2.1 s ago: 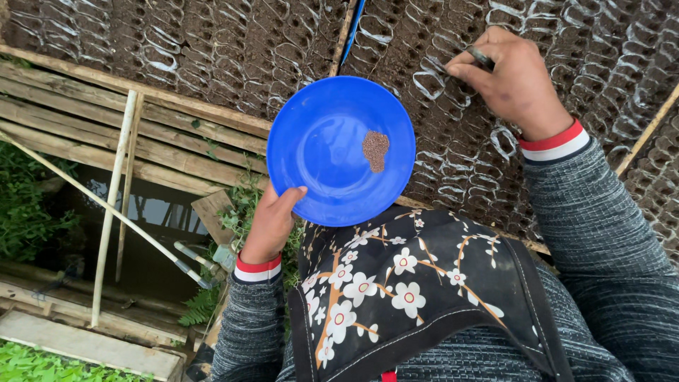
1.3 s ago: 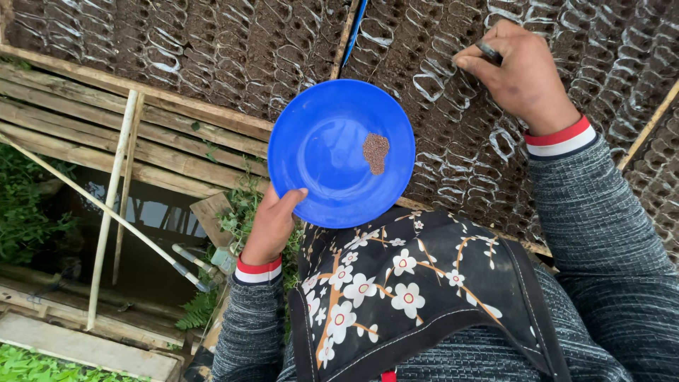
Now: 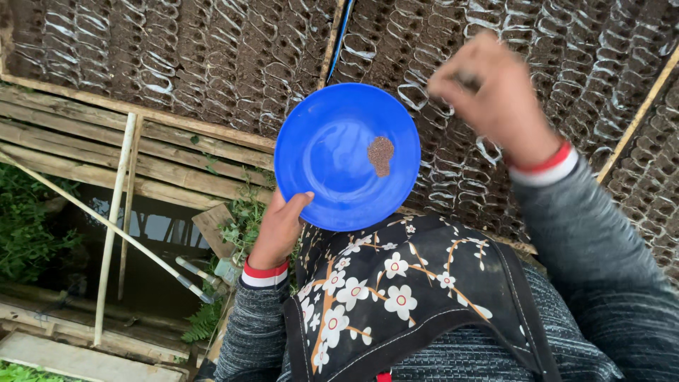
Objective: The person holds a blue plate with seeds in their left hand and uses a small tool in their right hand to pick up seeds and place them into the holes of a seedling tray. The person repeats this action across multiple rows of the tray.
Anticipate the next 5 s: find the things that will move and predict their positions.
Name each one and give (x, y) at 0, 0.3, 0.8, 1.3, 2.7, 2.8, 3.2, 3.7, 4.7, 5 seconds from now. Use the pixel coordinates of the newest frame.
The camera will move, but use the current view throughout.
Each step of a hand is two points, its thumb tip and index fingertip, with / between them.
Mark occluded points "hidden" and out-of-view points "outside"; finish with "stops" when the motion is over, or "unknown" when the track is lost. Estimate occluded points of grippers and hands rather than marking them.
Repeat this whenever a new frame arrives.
small dark stick-like seeding tool: (468, 81) (475, 53) (478, 43) (535, 22) (502, 36) (502, 37) (499, 44) (502, 38) (519, 13) (530, 10)
left hand: (307, 193)/(313, 182) (307, 199)/(312, 197) (305, 196)/(311, 181) (305, 193)/(309, 174) (304, 193)/(306, 171) (304, 193)/(305, 170) (306, 205)/(309, 196) (306, 199)/(308, 182) (304, 194)/(305, 172) (303, 195)/(305, 173)
right hand: (428, 86)/(437, 81) (447, 60)/(452, 55) (454, 47)/(459, 46) outside/(499, 10) (482, 12)/(468, 47) (484, 14)/(469, 48) (476, 23)/(468, 52) (490, 7)/(476, 44) (515, 1)/(508, 13) outside/(515, 0)

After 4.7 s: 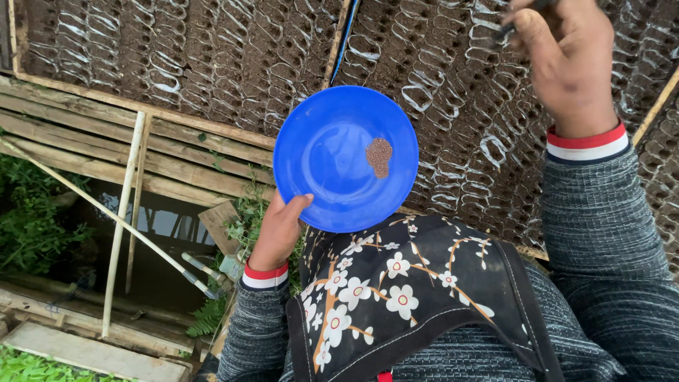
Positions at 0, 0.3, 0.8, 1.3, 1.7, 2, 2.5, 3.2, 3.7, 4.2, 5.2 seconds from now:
blue plastic plate: (346, 159) (345, 160) (346, 159) (346, 160) (347, 160) (347, 160) (349, 159) (367, 152) (373, 150) (369, 149) (367, 148)
small dark stick-like seeding tool: (525, 15) (536, 12) (485, 12) (485, 22) (486, 23) (483, 26) (485, 32) (394, 163) (465, 97) (462, 46) (477, 33)
left hand: (307, 193)/(308, 171) (306, 194)/(309, 173) (308, 193)/(311, 173) (309, 194)/(310, 172) (309, 194)/(309, 173) (309, 194)/(310, 173) (309, 193)/(310, 169) (327, 188)/(327, 169) (333, 182)/(333, 160) (328, 186)/(329, 169) (328, 184)/(327, 162)
right hand: (522, 3)/(514, 15) outside/(521, 2) (470, 12)/(468, 18) (468, 27)/(468, 34) (467, 28)/(468, 34) (462, 32)/(464, 36) (452, 39)/(474, 42) (405, 142)/(406, 146) (441, 95)/(444, 97) (450, 53)/(445, 43) (466, 39)/(459, 29)

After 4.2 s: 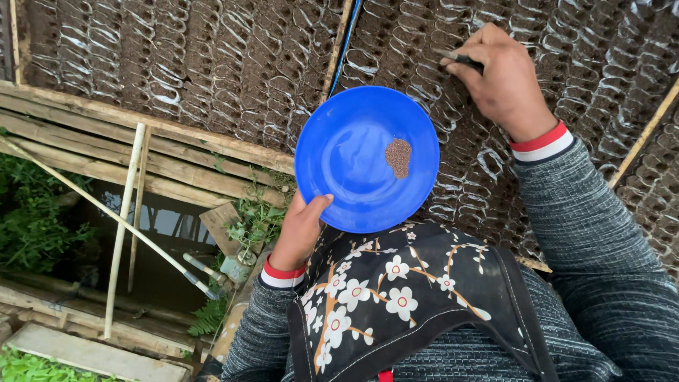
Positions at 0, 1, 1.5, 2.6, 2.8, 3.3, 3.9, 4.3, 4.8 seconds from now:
blue plastic plate: (367, 159) (366, 159) (370, 157) (379, 152) (378, 150) (385, 150) stops
small dark stick-like seeding tool: (460, 58) (475, 46) (399, 174) (474, 99) (411, 158) (416, 159) (506, 11) (511, 7) (416, 153)
left hand: (327, 196)/(327, 178) (326, 195)/(326, 172) (329, 195)/(329, 176) (340, 188)/(339, 167) (340, 189)/(338, 169) (344, 187)/(342, 160) (346, 186)/(344, 161) (345, 186)/(342, 160) (344, 187)/(339, 157)
right hand: (449, 65)/(444, 56) (465, 51)/(458, 41) (408, 156)/(411, 148) (445, 93)/(443, 96) (424, 147)/(414, 131) (425, 152)/(428, 148) (476, 19)/(482, 28) (480, 7)/(485, 15) (428, 150)/(416, 125)

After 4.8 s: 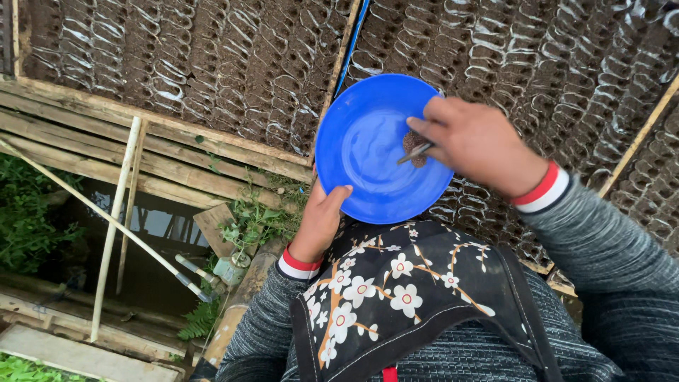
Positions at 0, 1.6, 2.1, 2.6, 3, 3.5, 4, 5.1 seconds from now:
small dark stick-like seeding tool: (416, 153) hidden hidden (433, 130) (414, 168) (456, 106) (507, 31) (505, 22)

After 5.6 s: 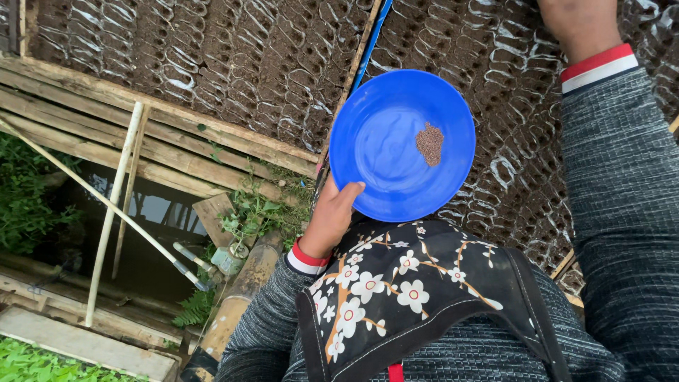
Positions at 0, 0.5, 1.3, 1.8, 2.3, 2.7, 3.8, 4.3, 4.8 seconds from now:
small dark stick-like seeding tool: (533, 31) (531, 38) (428, 163) (503, 87) (462, 134) (434, 165) hidden hidden (458, 90)

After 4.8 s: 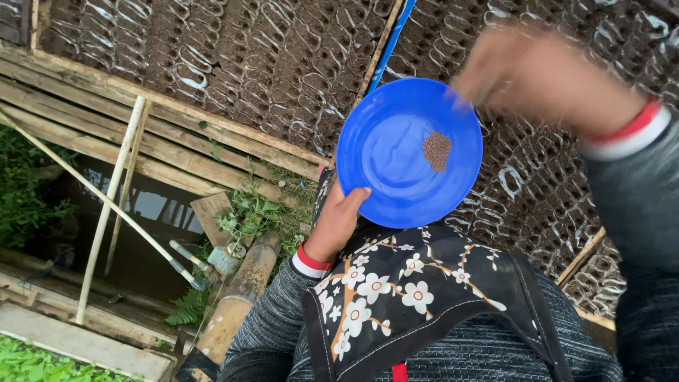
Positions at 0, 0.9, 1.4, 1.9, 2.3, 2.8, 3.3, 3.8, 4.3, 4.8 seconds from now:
small dark stick-like seeding tool: (471, 98) (518, 70) (485, 109) (457, 142) (440, 180) (457, 142) (475, 102) (440, 175) (464, 135) (492, 89)
right hand: (467, 123)/(441, 115) (478, 73)/(479, 74) unknown

